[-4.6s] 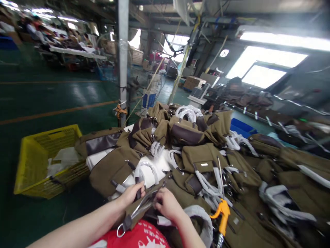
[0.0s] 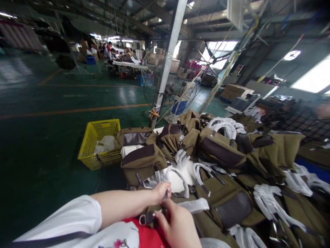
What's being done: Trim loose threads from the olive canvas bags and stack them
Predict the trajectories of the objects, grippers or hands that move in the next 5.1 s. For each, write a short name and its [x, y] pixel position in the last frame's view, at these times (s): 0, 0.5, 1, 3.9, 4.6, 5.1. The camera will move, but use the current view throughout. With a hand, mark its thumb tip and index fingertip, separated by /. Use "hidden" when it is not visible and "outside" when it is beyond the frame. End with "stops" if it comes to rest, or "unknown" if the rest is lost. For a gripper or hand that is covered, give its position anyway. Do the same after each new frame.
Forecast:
olive canvas bag with wrapped handles: [157, 215] [152, 213] [163, 215] [142, 148] [148, 163] [146, 164]
left hand: [171, 182]/[168, 189] [166, 182]/[167, 194] [172, 179]/[168, 196] [144, 158]/[148, 146] [157, 194]/[162, 185] unknown
right hand: [161, 214]/[160, 206] [158, 222]/[159, 210] [185, 206]/[181, 205] unknown

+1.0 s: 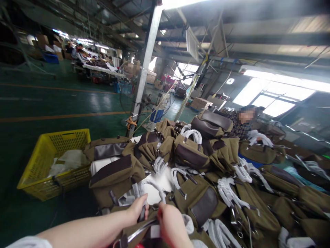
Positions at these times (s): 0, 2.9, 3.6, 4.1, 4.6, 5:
olive canvas bag with wrapped handles: [142, 231] [117, 159] [124, 176] stops
olive canvas bag with wrapped handles: [166, 147] [166, 147] [166, 147] [165, 147] [173, 149] [150, 195]
left hand: [151, 188]/[147, 207] [119, 170]/[124, 157] [134, 209]/[140, 197] unknown

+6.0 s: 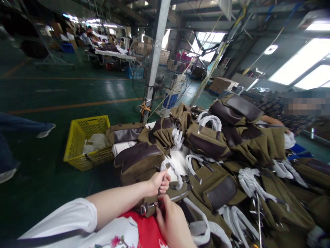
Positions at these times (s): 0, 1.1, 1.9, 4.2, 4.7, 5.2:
olive canvas bag with wrapped handles: [161, 203] [173, 197] [234, 235] hidden hidden [87, 138]
left hand: [168, 166]/[168, 180] [169, 176]/[164, 179] [175, 182]/[177, 174] unknown
right hand: [160, 209]/[157, 203] [175, 206]/[172, 200] [192, 220]/[198, 224] unknown

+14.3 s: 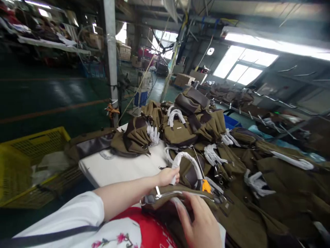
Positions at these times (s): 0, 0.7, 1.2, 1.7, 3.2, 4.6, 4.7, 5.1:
olive canvas bag with wrapped handles: [180, 203] [192, 222] [174, 219] [173, 217] [117, 162] [102, 169] [104, 167] [105, 165]
left hand: [182, 163]/[176, 178] [182, 176]/[174, 192] [185, 180]/[178, 196] [178, 174]/[172, 190] [106, 149]/[109, 139] [117, 190]/[120, 184] [119, 182]/[121, 178] [118, 180]/[121, 178]
right hand: [180, 206]/[182, 196] [161, 217]/[158, 215] [202, 211]/[203, 218] [191, 233]/[184, 224] unknown

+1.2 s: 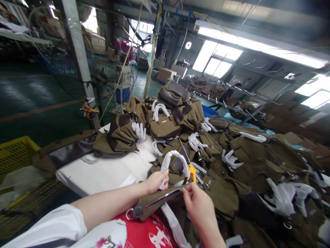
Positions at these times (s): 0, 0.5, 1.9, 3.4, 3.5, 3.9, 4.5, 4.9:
olive canvas bag with wrapped handles: [160, 201] [159, 199] [100, 163] [85, 174] [87, 172] [87, 169] stops
olive canvas bag with wrapped handles: [173, 155] [173, 155] [173, 155] [173, 155] [173, 155] [178, 153] [176, 155] [164, 179]
left hand: [170, 167]/[165, 183] [163, 163]/[159, 178] [85, 152]/[87, 141] [106, 192]/[109, 185] [107, 184]/[109, 180] [105, 182]/[109, 179] [120, 170]/[123, 169] [147, 181]/[155, 162]
right hand: [187, 189]/[188, 195] [178, 210]/[172, 205] unknown

